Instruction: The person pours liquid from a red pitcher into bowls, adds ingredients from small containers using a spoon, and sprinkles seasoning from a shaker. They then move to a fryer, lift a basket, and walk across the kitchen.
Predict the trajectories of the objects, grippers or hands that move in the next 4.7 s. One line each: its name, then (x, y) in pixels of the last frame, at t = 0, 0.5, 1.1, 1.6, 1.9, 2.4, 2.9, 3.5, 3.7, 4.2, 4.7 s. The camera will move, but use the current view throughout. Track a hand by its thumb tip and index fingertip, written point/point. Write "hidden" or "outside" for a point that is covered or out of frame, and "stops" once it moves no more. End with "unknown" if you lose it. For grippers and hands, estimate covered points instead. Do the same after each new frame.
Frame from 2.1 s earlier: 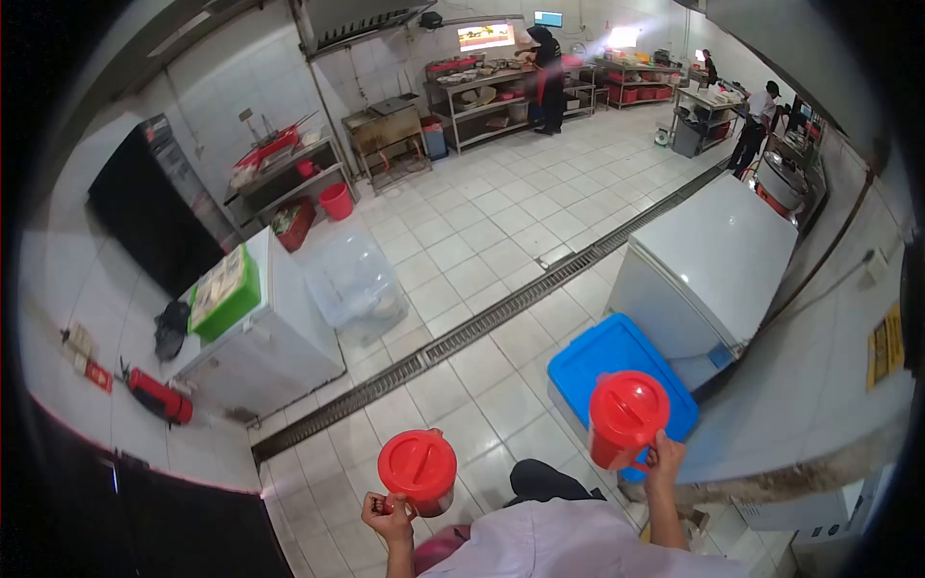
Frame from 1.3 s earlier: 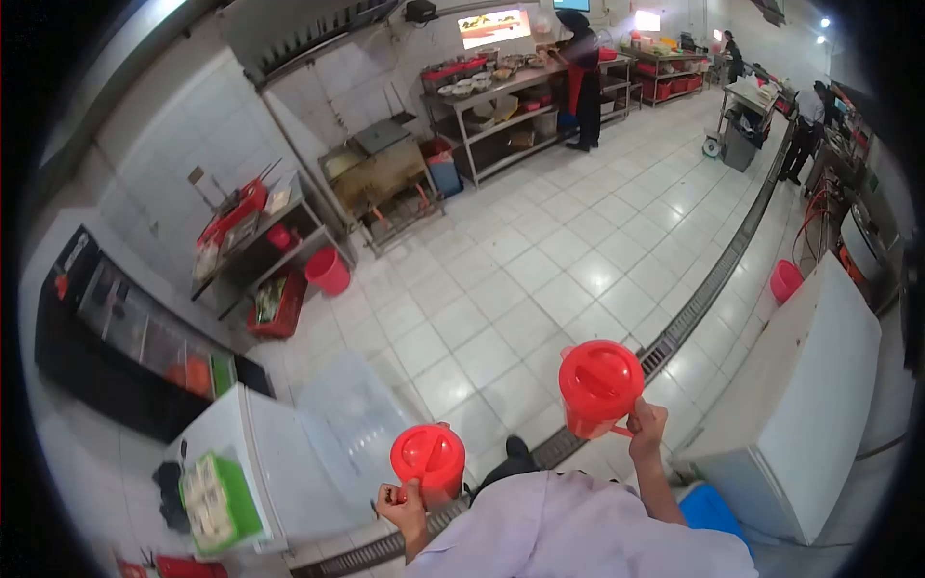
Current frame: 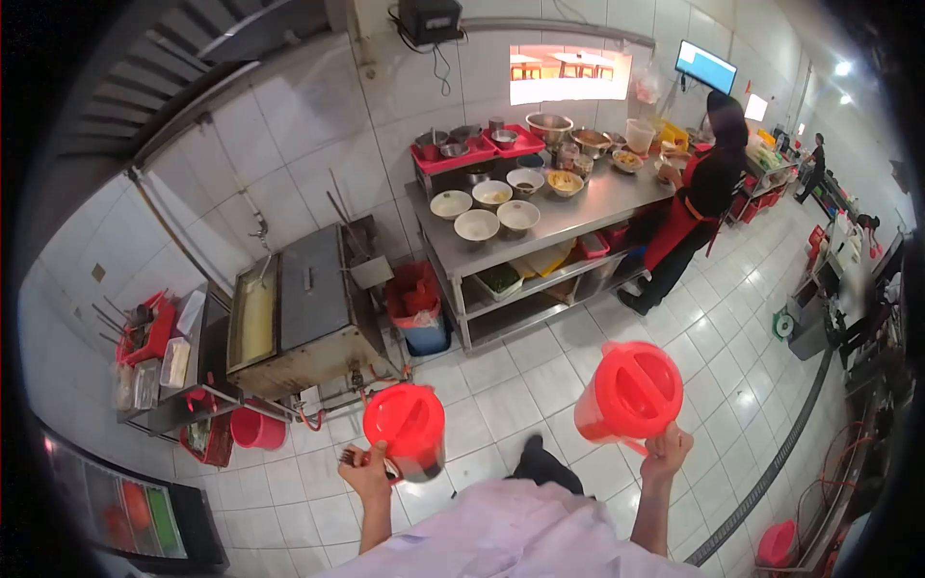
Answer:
red lidded pitcher of yellow oil: (630, 393) (556, 156) (464, 112) (467, 114) (463, 116) (459, 115) (459, 106) (556, 137) (573, 163) (565, 183) (552, 167)
red lidded pitcher of dark sauce: (408, 429) (416, 228) (411, 205) (400, 230) (402, 233) (405, 241) (417, 206) (437, 214) (434, 212) (440, 204) (438, 213)
left hand: (381, 439)/(360, 461) (396, 235)/(377, 260) (406, 210)/(393, 226) (398, 232)/(389, 252) (399, 236)/(392, 256) (408, 247)/(397, 266) (420, 213)/(403, 230) (426, 222)/(410, 235) (428, 214)/(415, 234) (438, 206)/(431, 226) (438, 213)/(433, 237)
right hand: (672, 421)/(662, 447) (595, 151)/(597, 171) (465, 91)/(478, 100) (443, 103)/(461, 105) (439, 107)/(453, 103) (440, 102)/(456, 99) (454, 83)/(469, 83) (587, 120)/(581, 119) (608, 147)/(603, 154) (591, 180)/(590, 189) (567, 162)/(563, 152)

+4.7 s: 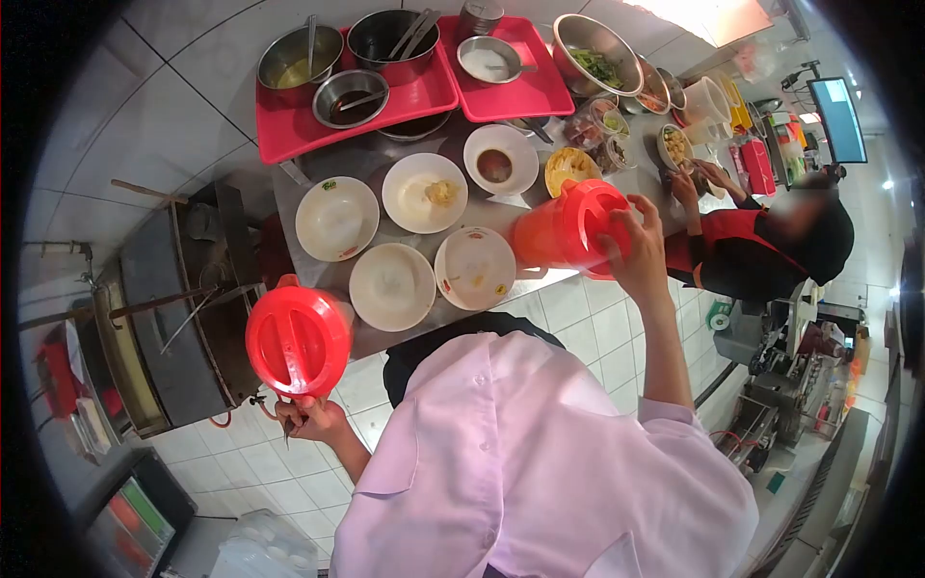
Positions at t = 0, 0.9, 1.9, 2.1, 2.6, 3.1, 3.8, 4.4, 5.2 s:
red lidded pitcher of yellow oil: (574, 228) (566, 233) (569, 237) (569, 239) (569, 227) (570, 228) (582, 230) (583, 224) (593, 222)
right hand: (612, 234)/(617, 212) (583, 235)/(617, 225) (614, 242)/(595, 218) (597, 243)/(573, 210) (605, 241)/(608, 206) (593, 239)/(610, 209) (567, 271)/(639, 224) (564, 259)/(631, 227) (583, 253)/(632, 230)

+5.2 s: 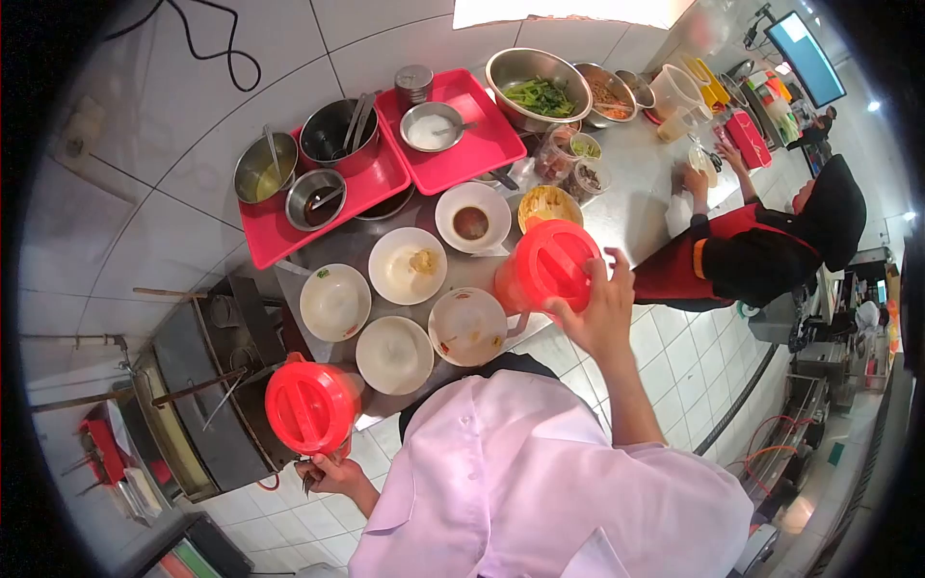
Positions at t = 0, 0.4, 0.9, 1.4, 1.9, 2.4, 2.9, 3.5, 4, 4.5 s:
red lidded pitcher of yellow oil: (549, 269) (549, 271) (550, 272) (555, 274) (549, 272) (485, 173) (296, 167) (285, 155) (284, 138) (282, 131)
right hand: (544, 301)/(592, 266) (567, 276)/(581, 270) (564, 282)/(576, 264) (570, 280)/(587, 257) (585, 289)/(574, 304) (573, 143)/(574, 174) (273, 93)/(315, 102) (238, 125)/(275, 108) (230, 137)/(270, 93) (227, 133)/(266, 88)

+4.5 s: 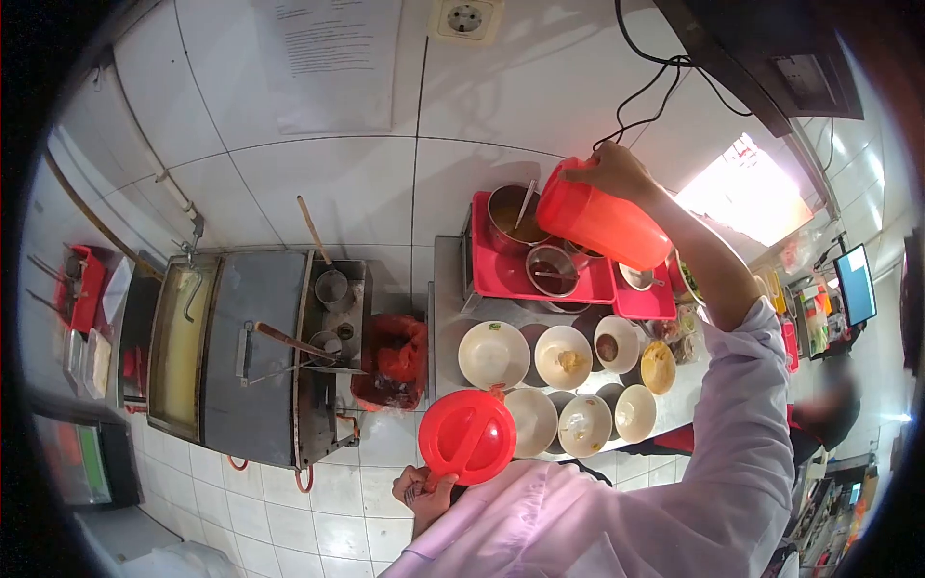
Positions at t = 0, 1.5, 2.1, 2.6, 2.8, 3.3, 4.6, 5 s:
red lidded pitcher of yellow oil: (601, 215) (612, 215) (617, 222) (619, 222) (626, 213) (688, 255) (510, 463) (519, 432)
red lidded pitcher of dark sauce: (467, 435) (467, 436) (467, 435) (467, 436) (467, 436) (461, 433) (427, 413) (440, 417)
left hand: (454, 470)/(423, 489) (452, 470)/(421, 490) (451, 470)/(418, 489) (451, 472)/(417, 490) (452, 471)/(419, 489) (438, 467)/(411, 481) (428, 457)/(406, 434) (457, 455)/(426, 431)
right hand: (565, 177)/(599, 171) (578, 177)/(609, 167) (587, 181)/(615, 181) (624, 171)/(645, 192) (651, 166)/(663, 193) (753, 271)/(735, 280) (506, 463)/(503, 468) (508, 431)/(509, 428)

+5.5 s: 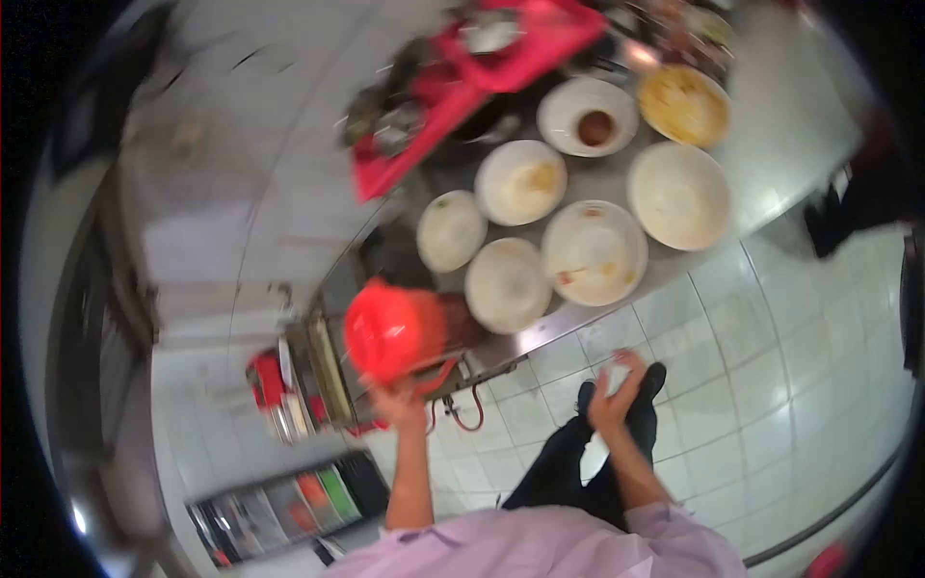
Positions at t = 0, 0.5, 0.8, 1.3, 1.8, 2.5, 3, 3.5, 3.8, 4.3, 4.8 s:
red lidded pitcher of dark sauce: (405, 331) (374, 333) (386, 331) (399, 357) (349, 358) (325, 344) (295, 330) (281, 320) (279, 317) (291, 317) (353, 77)
metal fork: hidden hidden hidden (350, 357) (307, 359) (290, 340) (266, 332) (215, 276) (194, 253) (181, 239) (283, 328)
left hand: (363, 377)/(379, 362) (378, 384)/(406, 377) (349, 401)/(373, 403) (349, 367)/(354, 342) (313, 367)/(300, 345) (311, 354)/(302, 346) (266, 331)/(262, 320) (260, 325)/(248, 313) (232, 314)/(221, 288) (212, 326)/(200, 282) (288, 324)/(292, 319)
right hand: (598, 370)/(614, 357) (401, 385)/(414, 373) (397, 374)/(412, 372) (457, 359)/(459, 335) (404, 354)/(395, 353) (367, 337)/(369, 358) (339, 302)/(343, 328) (308, 269)/(310, 293) (282, 249)/(282, 265) (283, 245)/(287, 226) outside

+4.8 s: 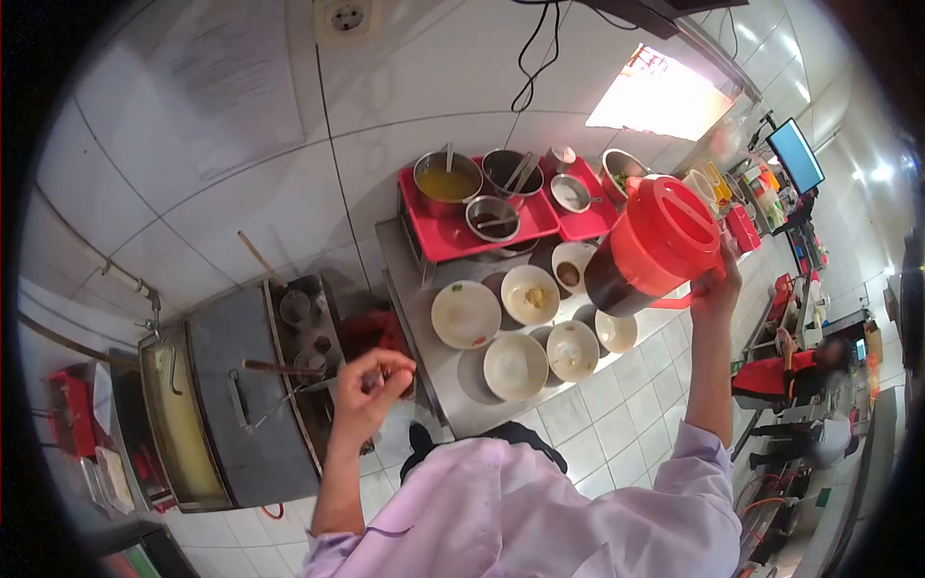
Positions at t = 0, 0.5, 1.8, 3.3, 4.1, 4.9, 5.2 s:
red lidded pitcher of dark sauce: (653, 246) (616, 201) (574, 187) (577, 185) (584, 181) (678, 392) (593, 480)
metal fork: (374, 381) (371, 392) (356, 406) (344, 410) (346, 425) (384, 454) (421, 479)
left hand: (412, 377)/(408, 370) (391, 384)/(392, 385) (367, 397)/(373, 400) (357, 400)/(362, 403) (355, 409)/(360, 413) (384, 459)/(392, 446) (420, 478)/(426, 468)
right hand: (724, 242)/(714, 237) (666, 172)/(657, 183) (562, 137)/(586, 155) (555, 138)/(589, 156) (593, 128)/(611, 158) (736, 422)/(726, 413) (621, 490)/(613, 503)

